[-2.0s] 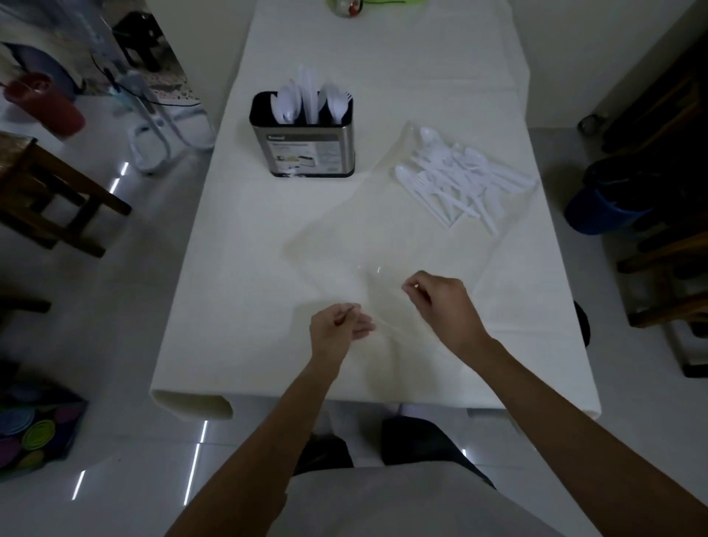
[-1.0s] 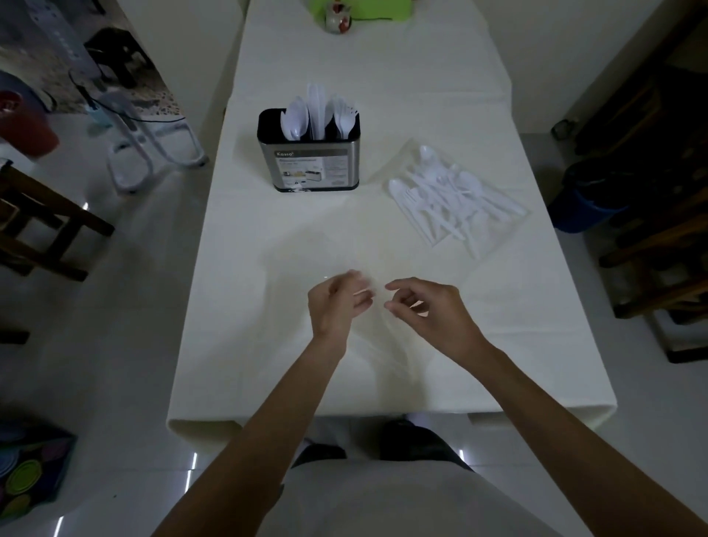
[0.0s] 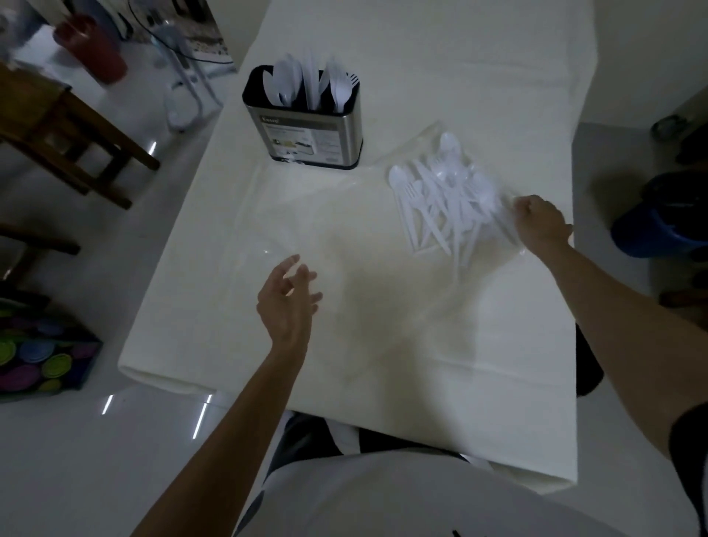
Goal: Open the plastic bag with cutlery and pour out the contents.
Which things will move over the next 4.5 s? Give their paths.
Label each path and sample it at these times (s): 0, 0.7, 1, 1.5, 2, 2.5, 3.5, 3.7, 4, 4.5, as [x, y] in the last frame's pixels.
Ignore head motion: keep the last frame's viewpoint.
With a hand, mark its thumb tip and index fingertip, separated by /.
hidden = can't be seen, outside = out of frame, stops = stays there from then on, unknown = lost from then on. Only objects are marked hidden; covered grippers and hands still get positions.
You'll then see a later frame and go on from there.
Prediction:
clear plastic bag: [382, 246] [385, 268] [382, 259] [381, 264] [384, 274] [393, 263] [403, 226] [425, 194] [458, 161] [491, 128]
pile of white plastic cutlery: [446, 199] [467, 259] [460, 259] [414, 264] [399, 269] [397, 266] [332, 282] [326, 289] [312, 312] [308, 288]
left hand: [303, 266]/[298, 256] [287, 250]/[291, 246] [286, 243]/[291, 234] [278, 241]/[279, 226] [287, 242]/[286, 229] [307, 255]/[306, 259] [305, 257]/[308, 276] [313, 249]/[317, 270] [318, 243]/[324, 263] [334, 227]/[341, 247]
right hand: [525, 201]/[522, 211] [528, 262]/[521, 280] [538, 240]/[520, 250] [542, 210]/[530, 218] [496, 221]/[488, 229] [515, 169]/[515, 170] [497, 55]/[518, 50] outside outside outside

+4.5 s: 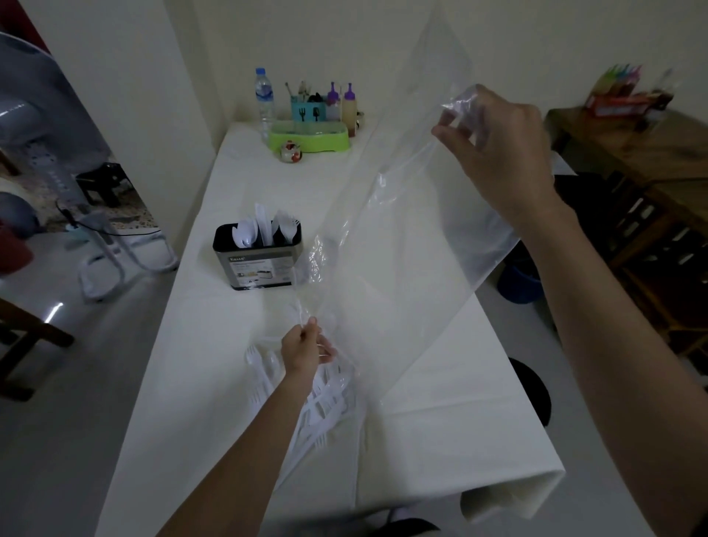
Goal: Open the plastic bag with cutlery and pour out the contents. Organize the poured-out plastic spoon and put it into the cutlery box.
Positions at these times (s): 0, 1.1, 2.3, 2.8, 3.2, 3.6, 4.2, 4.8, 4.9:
clear plastic bag: [404, 227] [394, 283] [390, 269] [385, 248] stops
white plastic spoon: hidden hidden hidden hidden hidden [364, 408] [364, 408] [365, 404] [370, 387]
white plastic spoon: hidden hidden hidden hidden hidden hidden [317, 395] [331, 383] [329, 363]
left hand: [312, 320]/[321, 334] [329, 338]/[324, 332] [377, 312]/[375, 308] [362, 298]/[356, 299] [352, 295]/[341, 301] [327, 332]/[329, 326] [281, 390]/[287, 390] [337, 372]/[335, 369] [330, 357]/[328, 361]
right hand: [436, 123]/[450, 119] [467, 191]/[471, 184] [444, 289]/[444, 281] [439, 254]/[435, 246] [437, 255]/[447, 249] [433, 316]/[436, 303] [387, 402]/[391, 395] [369, 367]/[374, 374] [377, 356]/[381, 365]

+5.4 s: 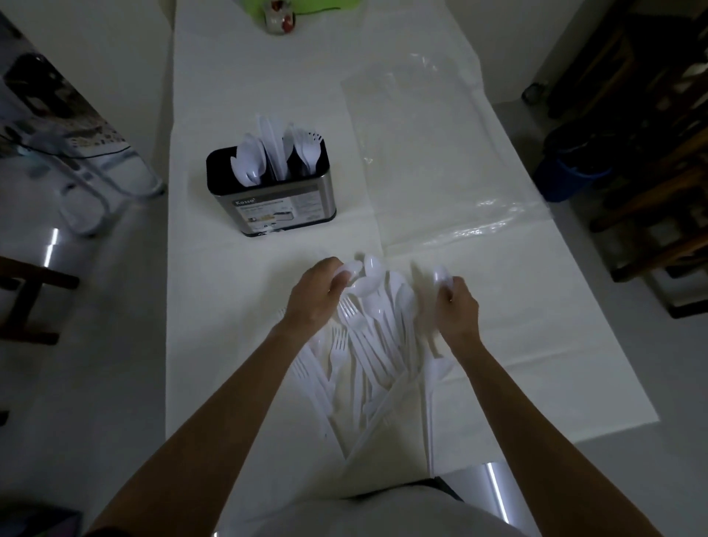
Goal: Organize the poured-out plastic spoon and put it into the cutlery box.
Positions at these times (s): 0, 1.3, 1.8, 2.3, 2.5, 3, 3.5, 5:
white plastic spoon: [445, 304] [409, 303] [398, 330] [389, 323] [413, 328] [461, 316] [408, 293] [351, 304]
white plastic spoon: [341, 279] [363, 292] [384, 312] [383, 316] hidden hidden hidden hidden
white plastic spoon: [377, 279] [377, 279] [377, 279] [377, 279] [377, 279] [377, 272] [392, 299] hidden
left hand: [350, 273]/[343, 280] [357, 264]/[360, 266] [379, 285]/[385, 283] [376, 298]/[382, 283] [384, 289]/[385, 277] [371, 252]/[367, 254] [385, 261]/[382, 254] [324, 266]/[332, 275]
right hand: [447, 286]/[441, 293] [398, 281]/[385, 284] [385, 300]/[371, 317] [387, 327]/[383, 344] [414, 333]/[416, 355] [459, 320]/[451, 334] [402, 301]/[389, 307] [369, 316]/[357, 329]

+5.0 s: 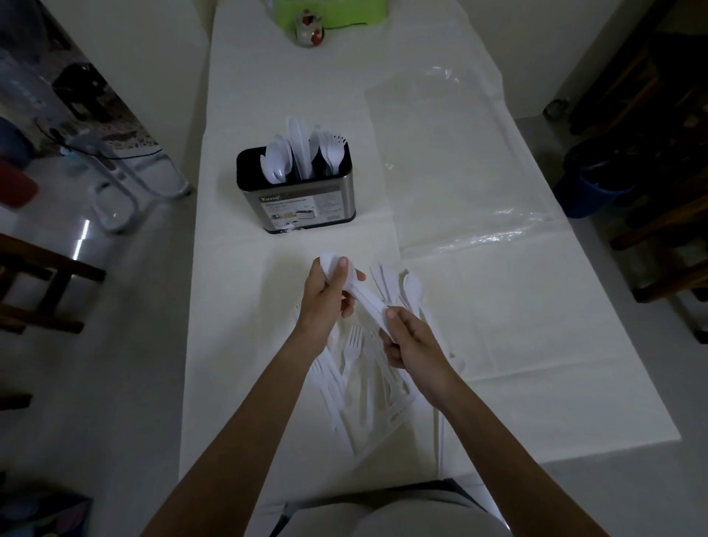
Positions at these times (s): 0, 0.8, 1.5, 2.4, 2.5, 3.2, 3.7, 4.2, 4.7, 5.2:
white plastic spoon: [367, 299] [221, 177] [251, 124] [274, 157] stops
white plastic spoon: [399, 335] [399, 335] [399, 335] [399, 335] [399, 335] [399, 335] [398, 331] [426, 313] [436, 306] [446, 302]
white plastic spoon: hidden [331, 340] [331, 340] [331, 340] [331, 340] [331, 340] [327, 337] [337, 324] [310, 339] [292, 354]
left hand: [343, 261]/[349, 271] [195, 135]/[210, 156] [243, 85]/[241, 84] [267, 153]/[275, 133] [265, 153]/[273, 127] [254, 233]/[262, 224] [327, 325]/[323, 306] [314, 296]/[319, 300] [311, 313]/[302, 312] [290, 325]/[278, 322]
right hand: [384, 311]/[372, 324] [361, 190]/[364, 183] [351, 165]/[355, 166] [352, 166]/[353, 163] [350, 168]/[352, 162] [392, 241]/[391, 233] [392, 340]/[407, 348] [435, 321]/[433, 327] [424, 310]/[437, 328] [433, 307]/[439, 316]

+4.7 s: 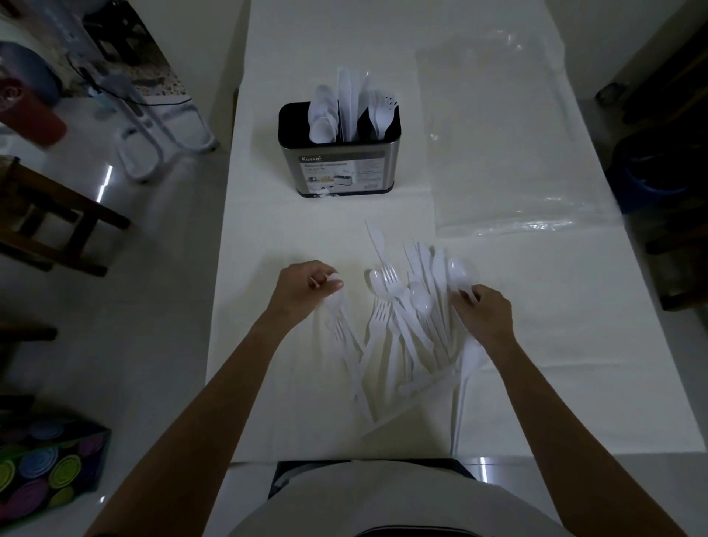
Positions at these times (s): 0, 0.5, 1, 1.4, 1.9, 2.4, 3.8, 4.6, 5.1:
white plastic spoon: [467, 290] [479, 287] [417, 301] [413, 296] [424, 300] [430, 308] [421, 303] [503, 320] [511, 319]
white plastic spoon: [337, 308] [317, 321] [339, 322] [347, 321] [376, 309] [396, 311] [417, 298] hidden hidden
white plastic spoon: [387, 297] [387, 297] [387, 297] [389, 295] [407, 298] [422, 291] hidden hidden hidden
left hand: [341, 282]/[332, 280] [318, 291]/[306, 287] [334, 294]/[327, 300] [337, 288]/[328, 301] [366, 266]/[369, 262] [390, 268]/[393, 267] [411, 253]/[409, 256] [420, 281]/[388, 285] [433, 283]/[410, 288]
right hand: [456, 293]/[467, 311] [466, 290]/[472, 300] [395, 310]/[405, 319] [403, 302]/[410, 308] [408, 301]/[404, 326] [418, 296]/[390, 310] [401, 314]/[403, 329] [498, 325]/[487, 339] [505, 323]/[493, 334]

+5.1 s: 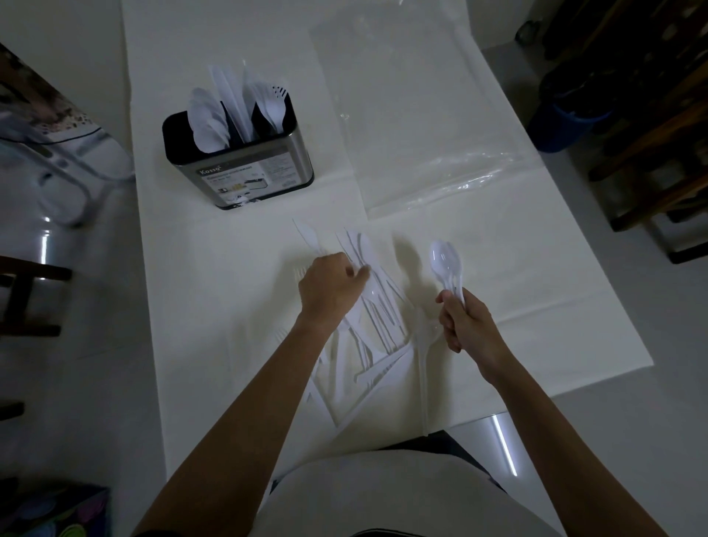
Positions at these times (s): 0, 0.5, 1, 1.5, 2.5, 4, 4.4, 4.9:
white plastic spoon: [454, 286] [438, 279] [363, 274] [331, 276] [302, 267] [154, 71] [212, 116] [207, 117]
white plastic spoon: [375, 299] [362, 296] [343, 275] [324, 268] hidden hidden hidden hidden
left hand: [370, 269]/[350, 278] [337, 269]/[335, 284] [319, 253]/[319, 268] [309, 240]/[317, 235] [277, 235]/[284, 245] [139, 27]/[139, 30] [198, 105]/[211, 103] [185, 107]/[201, 87]
right hand: [445, 292]/[435, 307] [430, 291]/[421, 304] [356, 279]/[347, 306] [322, 280]/[322, 306] [325, 285]/[321, 301] [296, 117]/[305, 119] [295, 115]/[307, 119] [297, 123]/[303, 120]

